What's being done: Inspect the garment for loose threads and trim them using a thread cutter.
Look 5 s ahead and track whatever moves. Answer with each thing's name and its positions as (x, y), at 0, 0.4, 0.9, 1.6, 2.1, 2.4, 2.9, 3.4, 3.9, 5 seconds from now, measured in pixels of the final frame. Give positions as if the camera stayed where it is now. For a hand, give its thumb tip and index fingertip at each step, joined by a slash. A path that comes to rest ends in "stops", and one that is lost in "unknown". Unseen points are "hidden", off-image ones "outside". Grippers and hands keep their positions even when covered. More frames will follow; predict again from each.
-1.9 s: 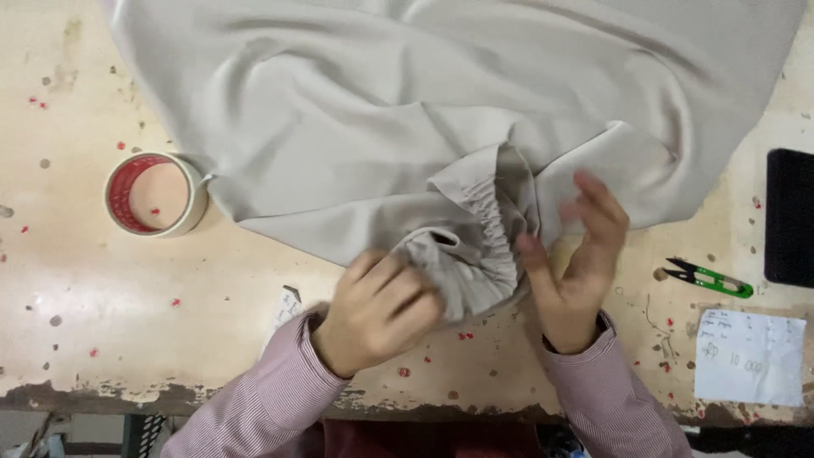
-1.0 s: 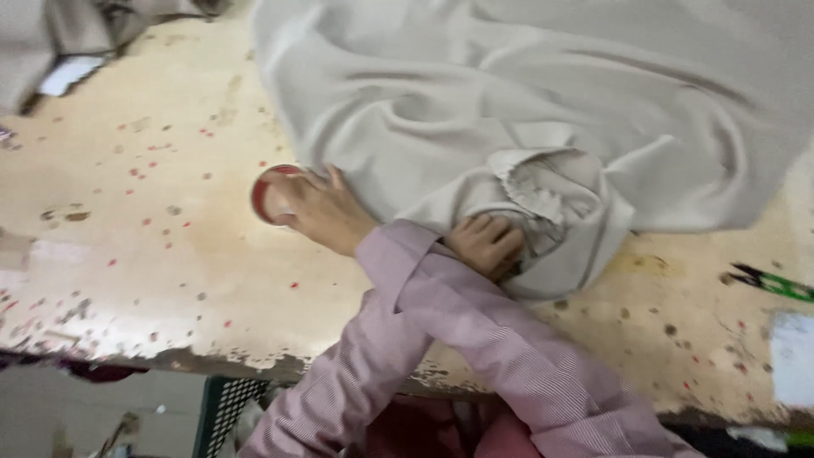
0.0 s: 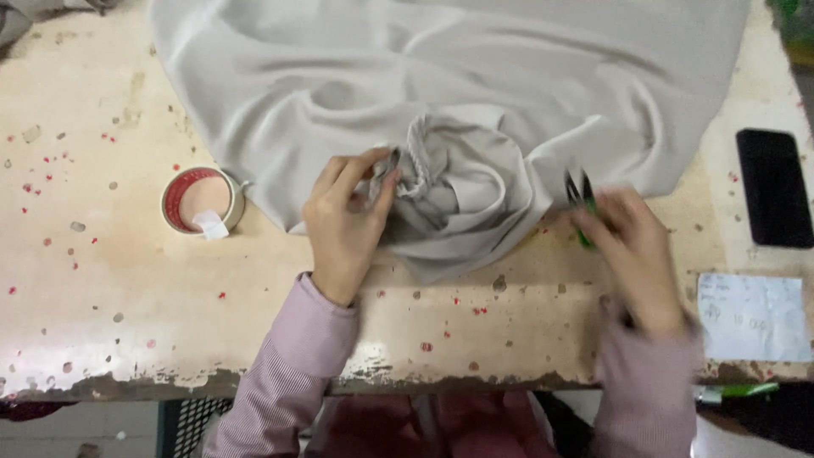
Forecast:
light grey skirt with elastic waistband: (445, 108) (459, 90) (458, 111) (450, 122) (447, 131) stops
green thread cutter: (584, 212) (569, 164) (507, 225) (542, 217) (492, 265) (498, 260) (494, 241) (480, 239) (480, 237) (470, 233)
left hand: (389, 170)/(387, 155) (439, 209)/(428, 170) (461, 221)/(451, 210) (457, 226)/(450, 215) (458, 228)/(460, 219) (466, 233)/(464, 223) (449, 218)/(452, 211) (453, 221)/(453, 214) (454, 224)/(453, 217) (452, 227)/(450, 216)
right hand: (587, 216)/(594, 204) (546, 148)/(549, 144) (460, 212)/(469, 211) (503, 194)/(492, 185) (495, 220)/(472, 218) (485, 221)/(478, 231) (485, 224)/(494, 205) (467, 222)/(479, 208) (473, 220)/(484, 207) (468, 219)/(469, 197)

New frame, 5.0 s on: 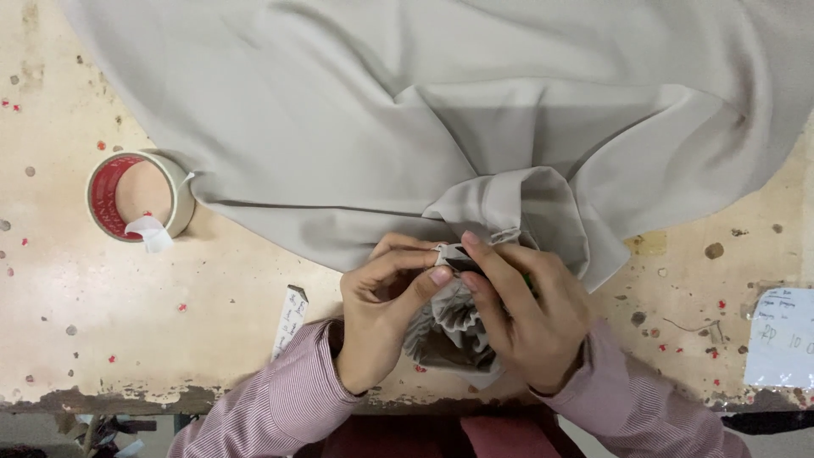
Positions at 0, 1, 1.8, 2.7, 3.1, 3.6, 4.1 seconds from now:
light grey skirt with elastic waistband: (445, 134) (463, 139) (448, 135) stops
green thread cutter: (473, 266) hidden (481, 264) (478, 263) (484, 267) (551, 268) (482, 320)
left hand: (448, 274)/(445, 259) (453, 264)/(450, 250) (445, 268)/(446, 257) (448, 267)/(448, 259) (448, 268)/(448, 260) (457, 276)/(455, 264) (452, 278)/(458, 273)
right hand: (471, 271)/(474, 237) (479, 297)/(474, 291) (472, 273)/(493, 254) (474, 269)/(498, 259) (475, 272)/(495, 258) (491, 271)/(513, 241) (501, 273)/(477, 276)

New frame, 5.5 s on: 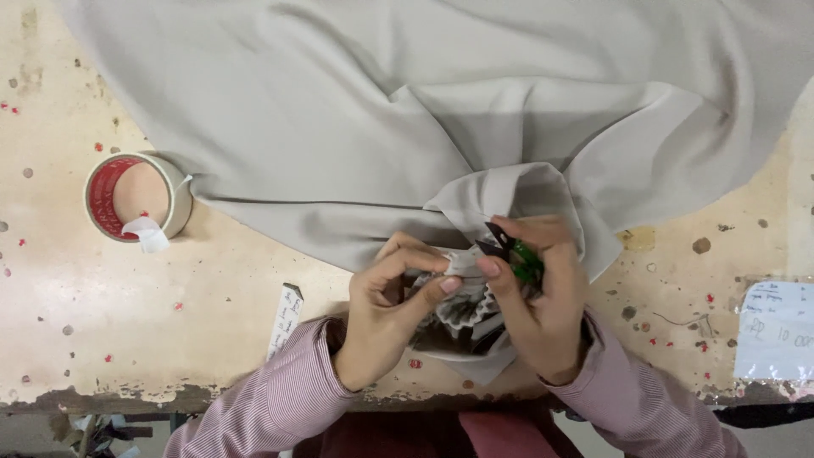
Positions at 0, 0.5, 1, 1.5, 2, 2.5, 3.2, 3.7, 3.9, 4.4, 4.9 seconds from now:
green thread cutter: (516, 257) (472, 306) (525, 272) (486, 323) (493, 273) (481, 266) (475, 260) (478, 261) stops
left hand: (455, 284)/(451, 269) (454, 276)/(454, 263) (449, 273)/(447, 262) (450, 278)/(455, 264) (436, 262)/(440, 252) (437, 261)/(439, 254) (438, 263)/(441, 256) (441, 263)/(441, 256) stops
right hand: (484, 262)/(504, 227) (506, 268)/(466, 258) (486, 262)/(485, 261) (484, 272)/(473, 285) (474, 277)/(492, 250) (466, 266)/(485, 250) stops

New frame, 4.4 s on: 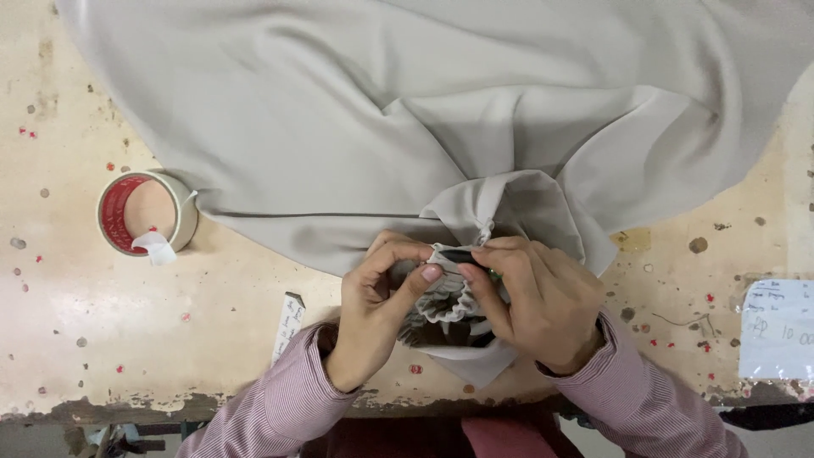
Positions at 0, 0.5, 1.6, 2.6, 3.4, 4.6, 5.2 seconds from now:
green thread cutter: (473, 261) (471, 264) (518, 275) (477, 264) (542, 285) (522, 278) (523, 278)
left hand: (435, 268)/(439, 261) (435, 268)/(438, 261) (439, 272)/(442, 262) (431, 264)/(437, 258) (410, 264)/(411, 245) (438, 275)/(450, 268) (447, 281)/(458, 271)
right hand: (463, 265)/(480, 255) (460, 269)/(476, 255) (468, 276)/(485, 237) (466, 266)/(480, 250) (493, 291)/(490, 284) (466, 265)/(467, 262) (470, 250)/(465, 241)

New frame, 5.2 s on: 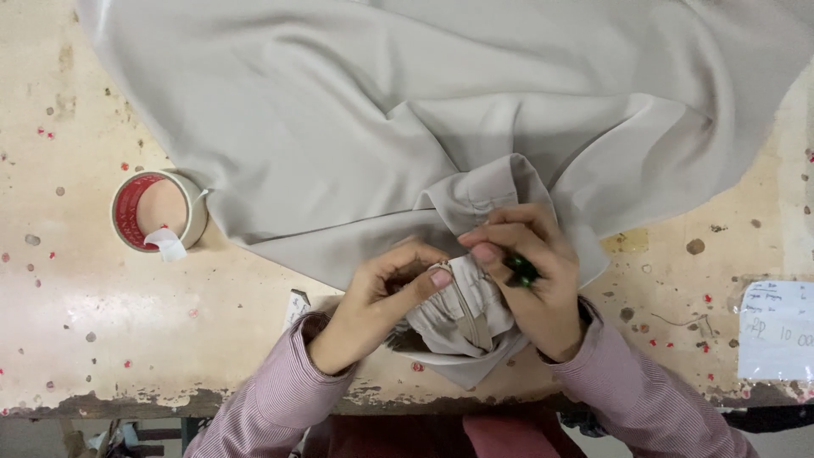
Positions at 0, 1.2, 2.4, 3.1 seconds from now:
light grey skirt with elastic waistband: (448, 146) (459, 147) (467, 91) (450, 119)
green thread cutter: (520, 268) (747, 215) stops
left hand: (447, 274)/(458, 265) (446, 283)/(451, 247) (279, 228)/(244, 189) (419, 269)/(443, 220)
right hand: (470, 243)/(465, 235) (758, 177)/(794, 153) (425, 338)/(437, 289) (579, 384)/(574, 413)

